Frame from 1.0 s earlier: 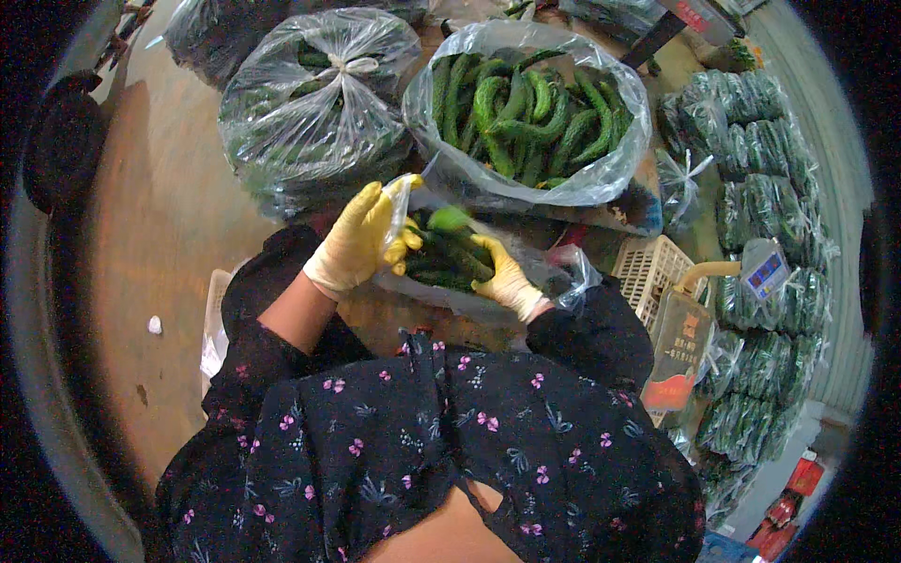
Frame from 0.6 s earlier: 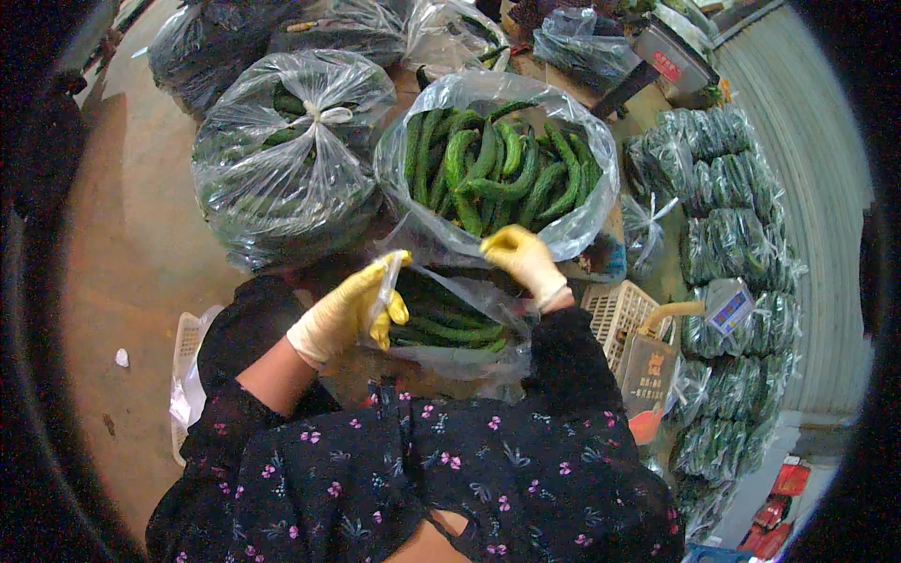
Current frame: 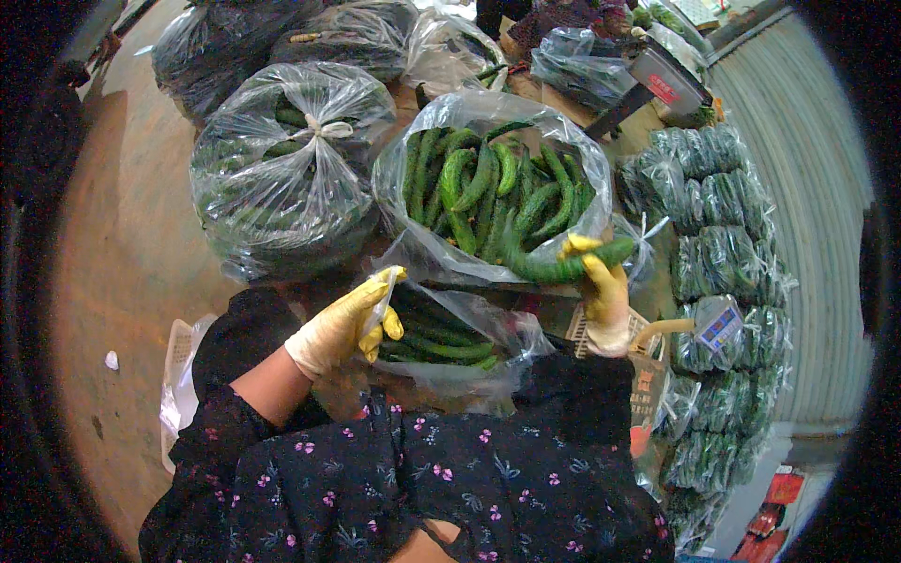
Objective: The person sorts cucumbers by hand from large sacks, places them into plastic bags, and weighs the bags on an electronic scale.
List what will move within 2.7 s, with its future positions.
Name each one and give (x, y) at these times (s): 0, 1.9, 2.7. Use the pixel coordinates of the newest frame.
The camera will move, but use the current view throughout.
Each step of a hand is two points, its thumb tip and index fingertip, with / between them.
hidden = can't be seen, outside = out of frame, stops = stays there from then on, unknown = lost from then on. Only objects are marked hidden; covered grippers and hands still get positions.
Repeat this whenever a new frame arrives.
small clear plastic bag of cucumbers: (450, 335) (444, 352) (430, 326)
light green cucumber: (452, 191) (424, 361) (443, 351)
left hand: (377, 279)/(405, 277) (368, 293)/(406, 292) (388, 307)/(399, 284)
right hand: (578, 259)/(569, 241) (459, 374)/(437, 344) (462, 238)/(507, 204)

